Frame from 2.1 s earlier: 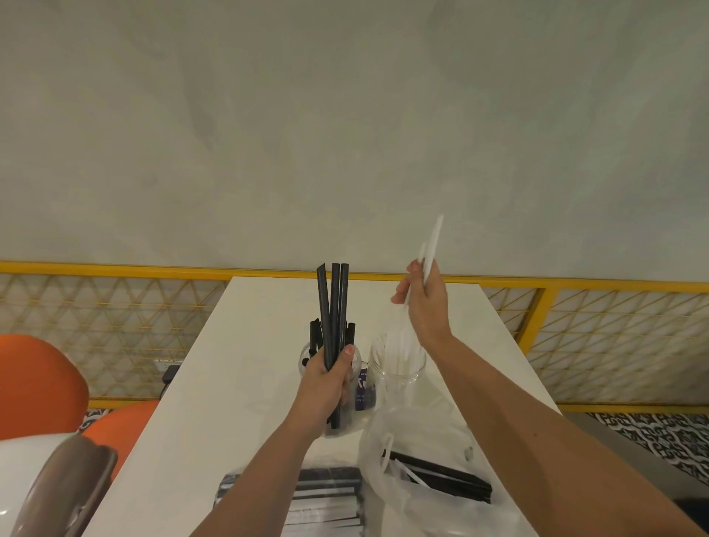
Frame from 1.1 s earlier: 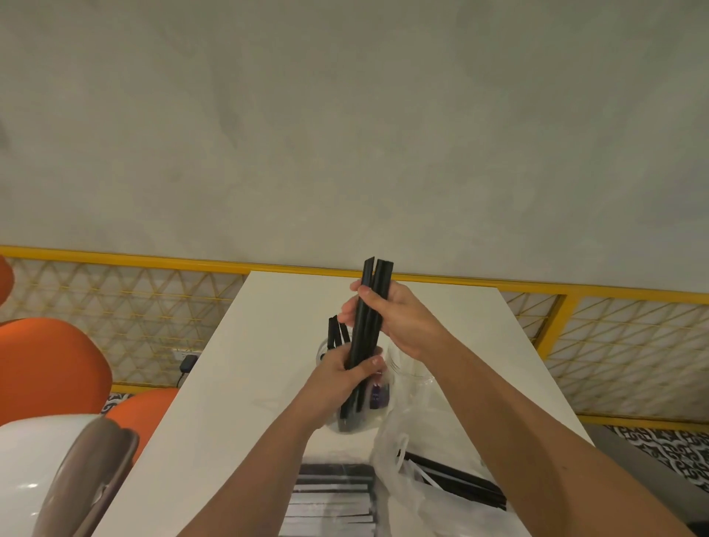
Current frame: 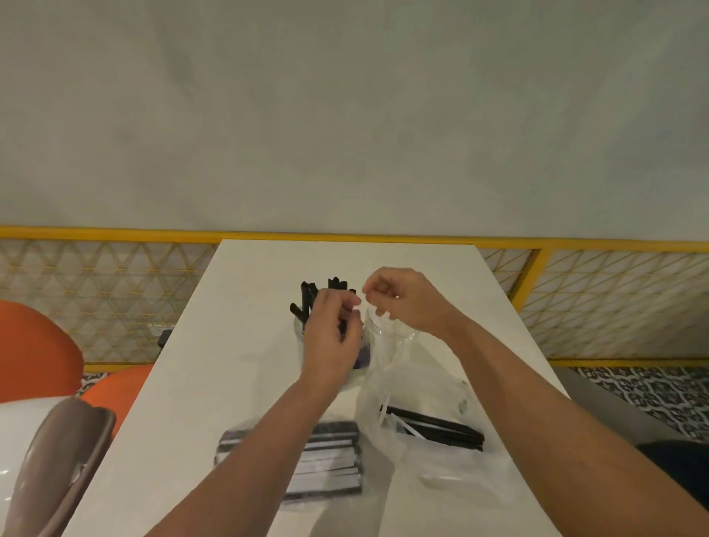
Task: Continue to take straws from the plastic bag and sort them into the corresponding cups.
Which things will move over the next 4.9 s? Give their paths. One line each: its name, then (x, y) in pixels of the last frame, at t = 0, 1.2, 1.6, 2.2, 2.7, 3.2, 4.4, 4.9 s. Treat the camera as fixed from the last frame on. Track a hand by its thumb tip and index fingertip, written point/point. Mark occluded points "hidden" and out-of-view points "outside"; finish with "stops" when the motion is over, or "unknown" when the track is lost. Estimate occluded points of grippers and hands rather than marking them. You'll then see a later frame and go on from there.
translucent plastic bag: (427, 426) (446, 450) (453, 444) (443, 433) (433, 431) (423, 430) stops
bunch of black and white straws: (432, 428) (448, 435) (450, 431) (439, 422) (434, 410) (422, 361) (371, 335) (339, 326)
bunch of white straws: hidden hidden hidden hidden hidden hidden (394, 334) (421, 258)
left hand: (352, 310)/(359, 302) (453, 449)/(445, 422) (429, 444)/(442, 421) (419, 437)/(399, 422) (419, 426)/(418, 412) (440, 373)/(441, 377) (386, 328)/(401, 333) (358, 321)/(373, 328)
right hand: (371, 294)/(364, 294) (483, 468)/(457, 421) (494, 455)/(471, 415) (489, 448)/(476, 407) (465, 423)/(462, 401) (450, 381)/(445, 388) (398, 300)/(391, 305) (427, 239)/(417, 239)

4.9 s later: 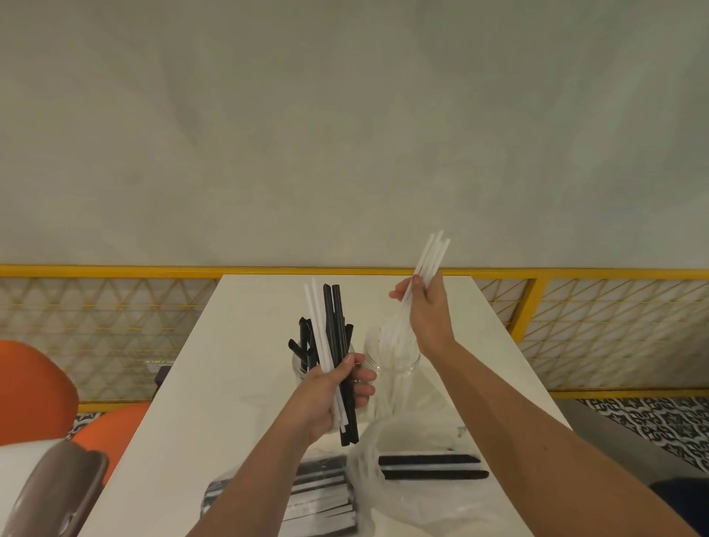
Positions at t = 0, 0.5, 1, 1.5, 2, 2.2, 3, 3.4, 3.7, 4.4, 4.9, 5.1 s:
translucent plastic bag: (421, 465) (421, 465) (421, 465) (421, 465) (421, 465) (421, 465) (421, 465) (421, 465) (421, 465) (446, 476) (452, 478) (453, 482)
bunch of black and white straws: (336, 363) (333, 360) (302, 349) (259, 346) (317, 337) (348, 334) hidden hidden hidden hidden hidden hidden
left hand: (355, 357)/(369, 364) (353, 356)/(371, 358) (325, 349)/(345, 353) (284, 349)/(303, 353) (339, 347)/(352, 364) (376, 350)/(388, 368) (386, 361)/(391, 347) (420, 451)/(429, 435) (428, 502)/(421, 445) (404, 491)/(408, 476) (416, 483)/(413, 466) (412, 487)/(413, 469)
right hand: (419, 275)/(410, 275) (374, 292)/(381, 273) (337, 290)/(336, 283) (343, 279)/(339, 269) (323, 285)/(325, 265) (338, 287)/(327, 284) (407, 304)/(408, 292) (443, 401)/(439, 401) (467, 504)/(469, 444) (484, 498)/(472, 450) (487, 470)/(488, 466) (494, 487)/(485, 477)

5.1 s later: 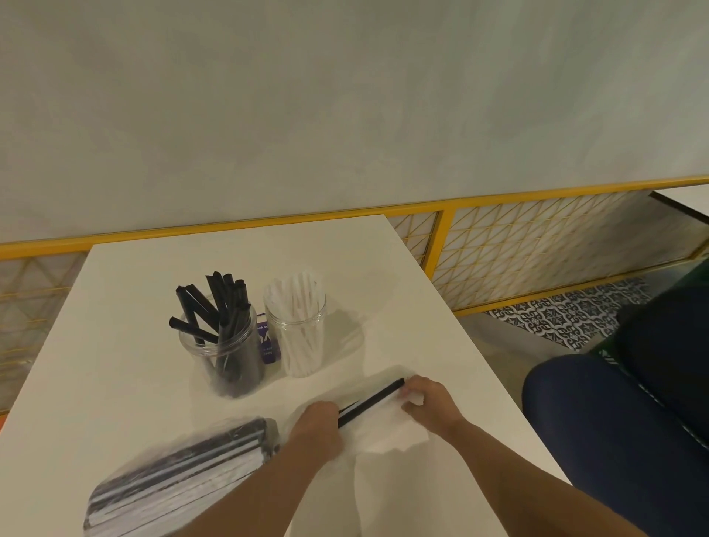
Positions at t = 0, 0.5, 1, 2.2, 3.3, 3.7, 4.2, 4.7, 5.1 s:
translucent plastic bag: (366, 415) (362, 415) (356, 417) (356, 414) (318, 425) stops
bunch of black and white straws: (357, 409) (341, 377) (329, 381) (287, 320) (249, 314) (213, 311) (220, 314) (214, 311) (195, 313)
bunch of white straws: hidden hidden hidden hidden (290, 298) (319, 227) hidden hidden hidden
bunch of black straws: hidden hidden hidden hidden hidden hidden hidden (228, 276) (250, 207)
left hand: (333, 426)/(334, 410) (359, 411)/(345, 393) (346, 428)/(338, 412) (323, 328)/(324, 334) (273, 303)/(286, 299) (237, 303)/(252, 310) (244, 303)/(267, 311) (242, 309)/(266, 315) (219, 310)/(223, 330)
right hand: (408, 407)/(400, 401) (376, 385)/(388, 353) (376, 390)/(381, 348) (368, 387)/(363, 376) (285, 260)/(279, 270) (323, 200)/(316, 204) (281, 256)/(288, 242) (222, 208)/(224, 223) (260, 100)/(243, 102)

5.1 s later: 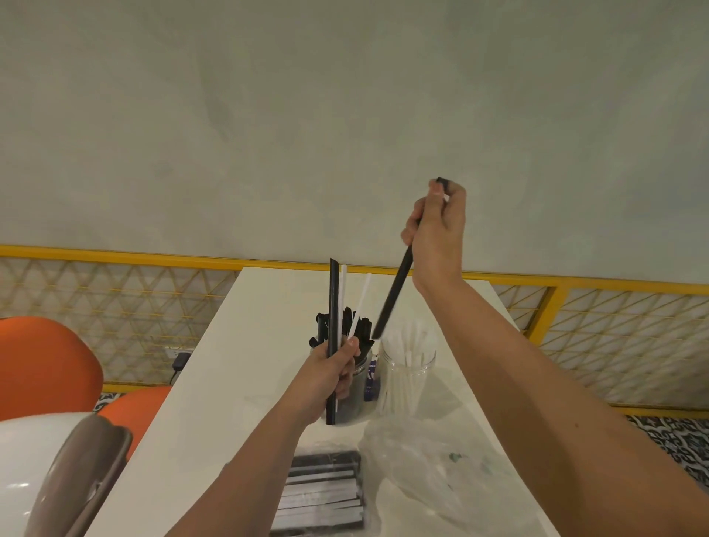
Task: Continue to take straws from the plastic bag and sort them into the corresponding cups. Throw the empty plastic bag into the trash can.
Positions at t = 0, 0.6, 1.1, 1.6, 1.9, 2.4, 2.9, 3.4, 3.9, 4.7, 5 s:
translucent plastic bag: (434, 467) (434, 467) (434, 467) (434, 467) (434, 467) (434, 467) (434, 467) (434, 467) (434, 467) (327, 417) (130, 435)
bunch of black and white straws: (338, 338) (332, 322) (289, 323) (305, 316) (353, 311) (432, 300) (417, 348) hidden hidden hidden hidden
bunch of black straws: (407, 262) (372, 303) (365, 300) (340, 343) hidden hidden hidden hidden hidden hidden hidden
left hand: (356, 340)/(356, 357) (348, 326)/(349, 338) (296, 315)/(305, 338) (312, 315)/(322, 336) (361, 315)/(368, 340) (405, 351)/(392, 312) (413, 367)/(398, 318) (384, 384)/(394, 376) (328, 453)/(333, 446) (340, 447)/(312, 369) (160, 412)/(157, 390)
right hand: (434, 185)/(422, 186) (361, 239)/(358, 252) (380, 255)/(381, 244) (343, 309)/(335, 307) (348, 273)/(342, 265) (440, 258)/(430, 255) (422, 330)/(414, 324) (397, 318)/(390, 313) (387, 494)/(369, 407) (317, 385)/(323, 379) (133, 459)/(140, 407)

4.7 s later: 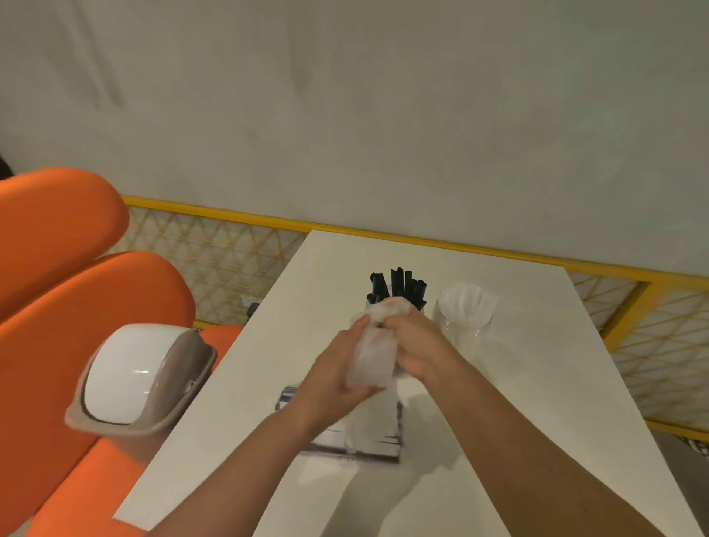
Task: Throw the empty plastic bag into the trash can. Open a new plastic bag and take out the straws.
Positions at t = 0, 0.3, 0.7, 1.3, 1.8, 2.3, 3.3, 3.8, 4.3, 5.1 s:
translucent plastic bag: (377, 349) (229, 328) (125, 310) (140, 372) hidden hidden hidden hidden hidden hidden
plastic bag packed with straws: (343, 428) (343, 428) (343, 428) (343, 428) (343, 428) (343, 428) (401, 417) (402, 415) (408, 410) (406, 399)
white trash can swing lid: (127, 371) (127, 371) (127, 371) (149, 336) (145, 352) (137, 365) stops
left hand: (386, 381)/(367, 312) (245, 322)/(244, 305) (122, 323)/(139, 316) (130, 392)/(141, 385) (129, 365)/(130, 367) (316, 412)/(308, 367) (398, 396)/(399, 374) (422, 395)/(418, 393) (406, 373)/(405, 361) (406, 356)/(412, 349)
right hand: (371, 327)/(376, 320) (224, 351)/(230, 318) (105, 332)/(119, 335) (162, 353)/(150, 333) (214, 346)/(212, 324) (321, 404)/(320, 365) (417, 401)/(411, 380) (432, 348)/(421, 350) (424, 389)/(432, 340) (436, 369)/(427, 381)

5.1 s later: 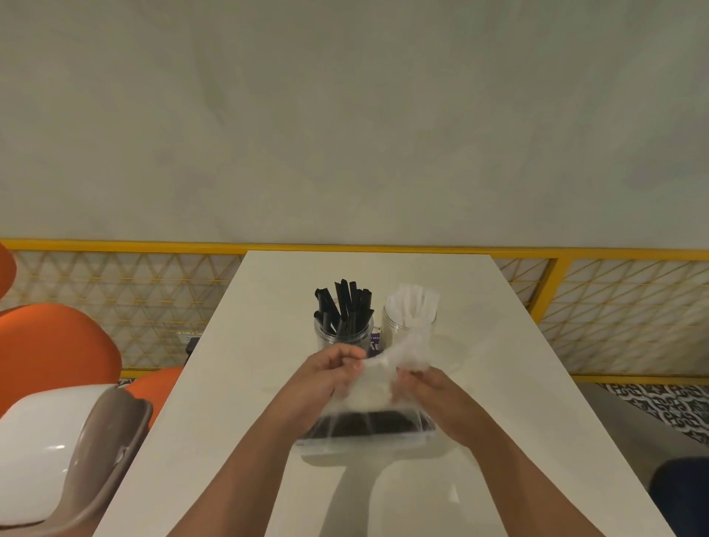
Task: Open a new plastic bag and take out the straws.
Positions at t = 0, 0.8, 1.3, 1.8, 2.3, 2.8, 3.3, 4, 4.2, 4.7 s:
plastic bag packed with straws: (368, 410) (389, 408) (395, 410) (394, 403) (387, 413) (382, 419) (379, 417) (376, 412) (382, 420) (389, 454)
left hand: (361, 370)/(365, 362) (364, 306)/(382, 315) (362, 359)/(356, 371) (326, 364)/(333, 358) (359, 421)/(357, 412) (341, 414)/(334, 415) (328, 394)/(326, 376) (382, 429)/(395, 393) (389, 425)/(394, 395) (393, 437)/(389, 411)
right hand: (392, 376)/(385, 390) (403, 318)/(401, 335) (423, 303)/(412, 296) (452, 379)/(444, 388) (419, 370)/(425, 377) (439, 399)/(433, 391) (419, 385)/(411, 393) (415, 419)/(414, 390) (410, 406)/(426, 392) (413, 396)/(414, 400)

